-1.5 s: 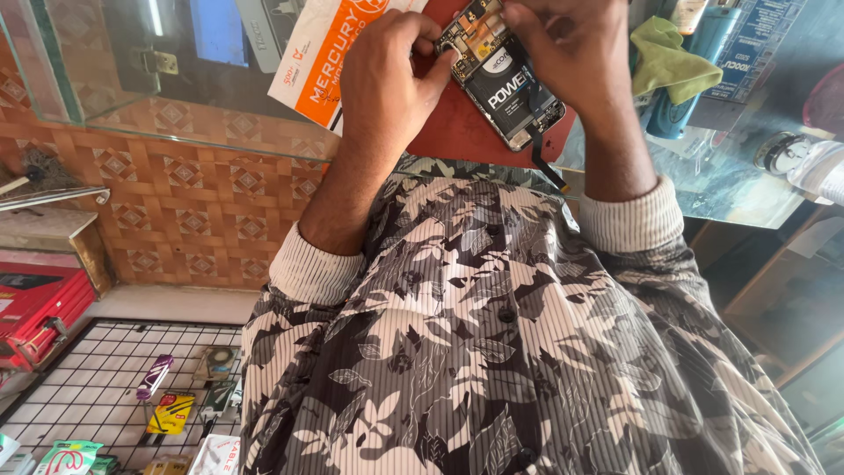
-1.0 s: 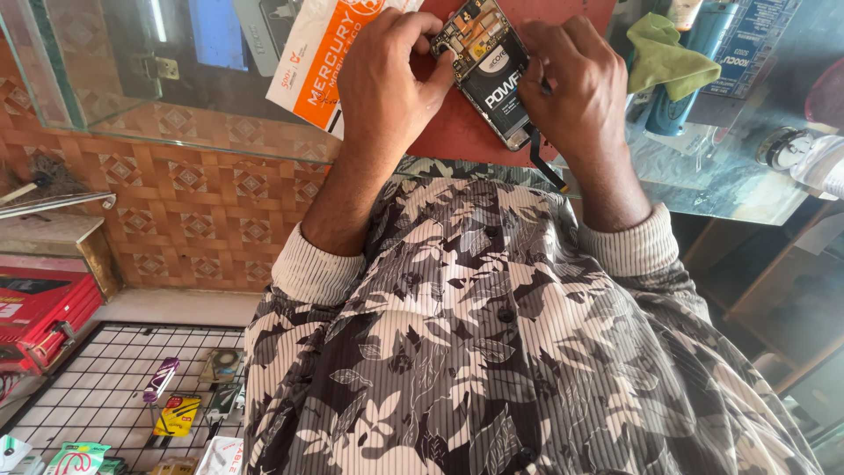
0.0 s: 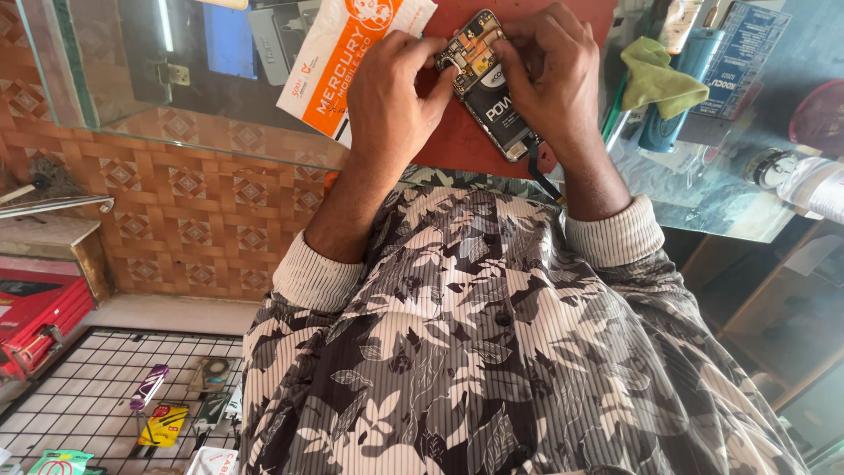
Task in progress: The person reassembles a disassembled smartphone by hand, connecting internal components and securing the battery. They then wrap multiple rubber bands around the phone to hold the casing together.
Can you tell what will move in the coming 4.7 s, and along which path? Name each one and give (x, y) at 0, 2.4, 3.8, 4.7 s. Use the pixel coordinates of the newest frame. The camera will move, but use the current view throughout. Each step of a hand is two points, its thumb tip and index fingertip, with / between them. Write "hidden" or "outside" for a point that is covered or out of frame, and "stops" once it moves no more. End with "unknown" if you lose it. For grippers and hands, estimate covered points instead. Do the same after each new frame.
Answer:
left hand: (451, 70)/(440, 48) (464, 82)/(448, 47) (476, 55)/(479, 15) (481, 45)/(477, 37)

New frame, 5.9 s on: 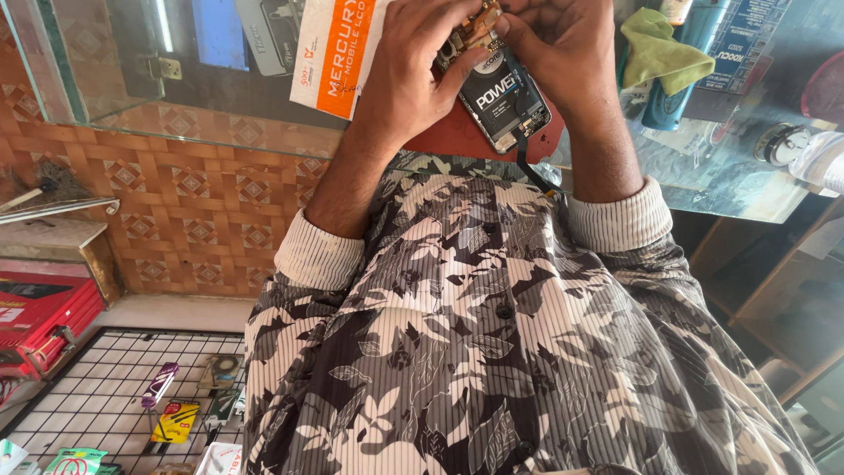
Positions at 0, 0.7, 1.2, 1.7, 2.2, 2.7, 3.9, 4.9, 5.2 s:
opened smartphone with black battery: (497, 79) (496, 82) (498, 81) (498, 81) (486, 81) (497, 84) (503, 38) (495, 40) (493, 43)
phone motherboard: (472, 32) (480, 35) (482, 31) (474, 27) (467, 23) (484, 34) outside (550, 22) (552, 34)
right hand: (499, 22)/(509, 3) (538, 63)/(554, 67) (521, 144)/(536, 145) (533, 121)/(525, 126) (509, 105)/(503, 81) (512, 19)/(517, 3) outside (580, 4)/(587, 7) (570, 23)/(582, 18)

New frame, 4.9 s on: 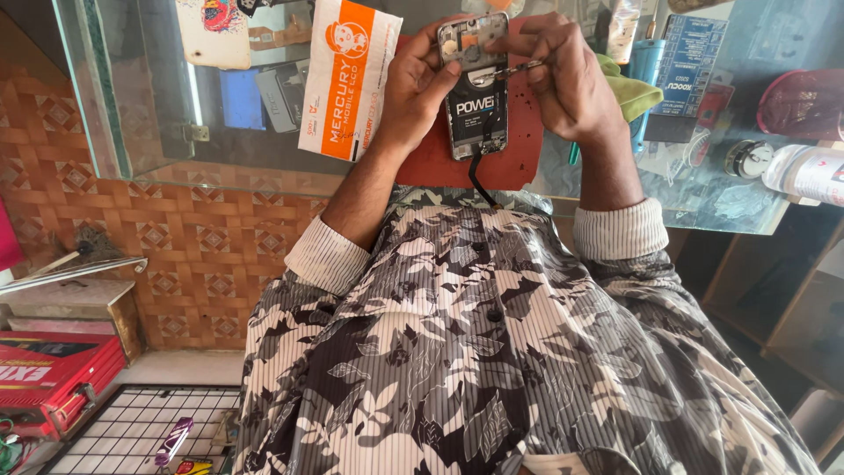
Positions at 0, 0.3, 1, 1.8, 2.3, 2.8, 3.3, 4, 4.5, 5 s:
opened smartphone with black battery: (475, 87) (473, 89) (473, 88) (450, 93) (298, 163) (414, 87) (493, 79) (495, 80) (496, 85) (494, 88)
phone motherboard: (514, 69) (517, 78) (539, 95) (509, 126) (509, 126) (509, 126) (509, 126) (573, 101) (511, 40) (503, 44)
left hand: (458, 66)/(461, 23) (456, 64)/(459, 22) (457, 66)/(458, 26) (429, 75)/(421, 33) (272, 159)/(232, 131) (388, 80)/(373, 37) (478, 61)/(476, 17) (480, 73)/(480, 13) (489, 76)/(484, 15) (488, 78)/(483, 17)
right hand: (539, 53)/(545, 54) (532, 68)/(541, 63) (571, 76)/(570, 68) (483, 67)/(474, 57) (293, 123)/(274, 105) (448, 73)/(444, 57) (586, 89)/(592, 50) (576, 102)/(591, 71) (538, 35)/(553, 17) (529, 36)/(538, 16)

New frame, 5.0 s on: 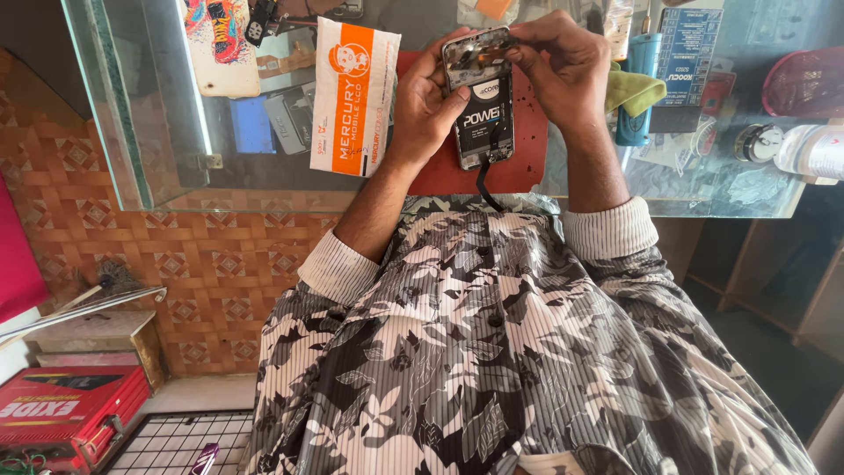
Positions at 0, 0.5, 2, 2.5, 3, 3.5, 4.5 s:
left hand: (473, 89)/(464, 32) (474, 88)/(464, 30) (462, 85)/(462, 35) (462, 86)/(462, 37) (462, 90)/(459, 38) (463, 90)/(460, 39) (458, 81)/(456, 36)
right hand: (509, 47)/(515, 28) (506, 47)/(507, 28) (502, 46)/(513, 31) (501, 46)/(514, 39) (506, 46)/(515, 42) (504, 47)/(514, 44) (499, 60)/(505, 48)

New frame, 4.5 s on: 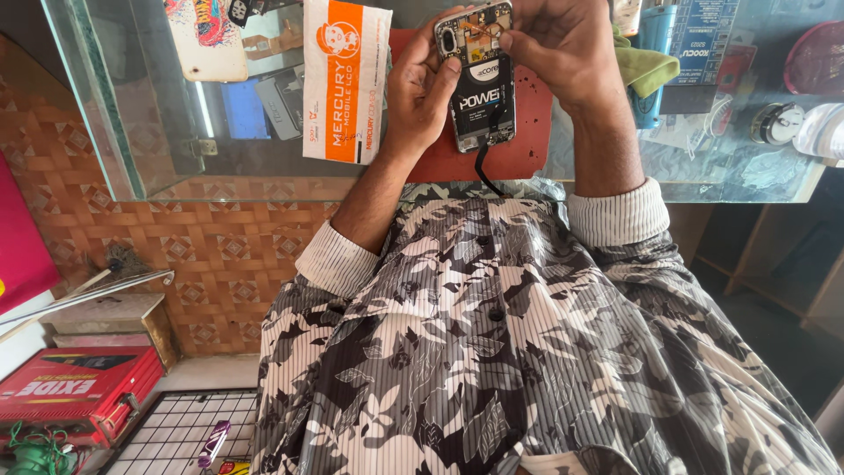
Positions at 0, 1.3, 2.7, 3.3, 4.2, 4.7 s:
right hand: (499, 37)/(506, 24) (518, 33)/(515, 15) (495, 46)/(513, 7) (492, 59)/(494, 12) (491, 58)/(509, 25) (491, 52)/(506, 37)

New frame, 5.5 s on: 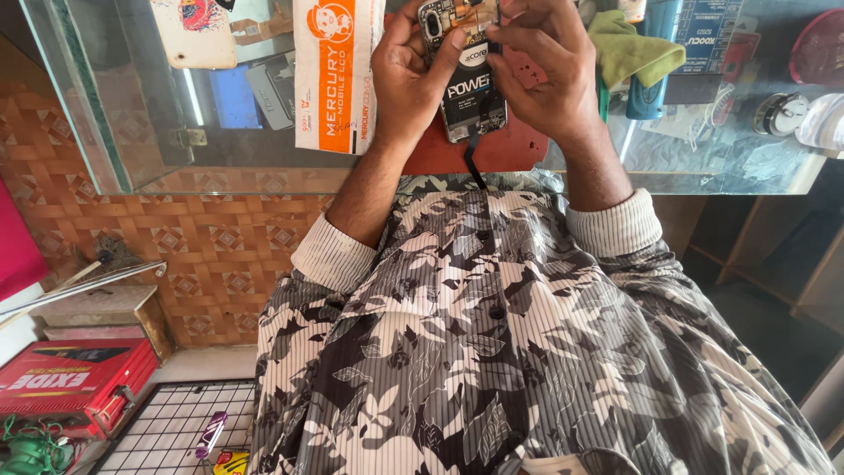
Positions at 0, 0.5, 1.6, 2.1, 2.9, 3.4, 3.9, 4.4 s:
phone motherboard: (459, 21) (459, 21) (455, 15) (460, 14) (464, 19) (469, 21) (474, 21) (477, 19)
left hand: (457, 40)/outside (452, 38)/outside (448, 34)/outside (461, 49)/outside (458, 46)/outside (456, 54)/outside stops
right hand: (495, 56)/(497, 34) (494, 42)/(519, 25) (487, 49)/(497, 42) (491, 34)/(506, 4) (491, 30)/(502, 21) (480, 37)/(494, 9) (482, 36)/(492, 17) (464, 46)/outside

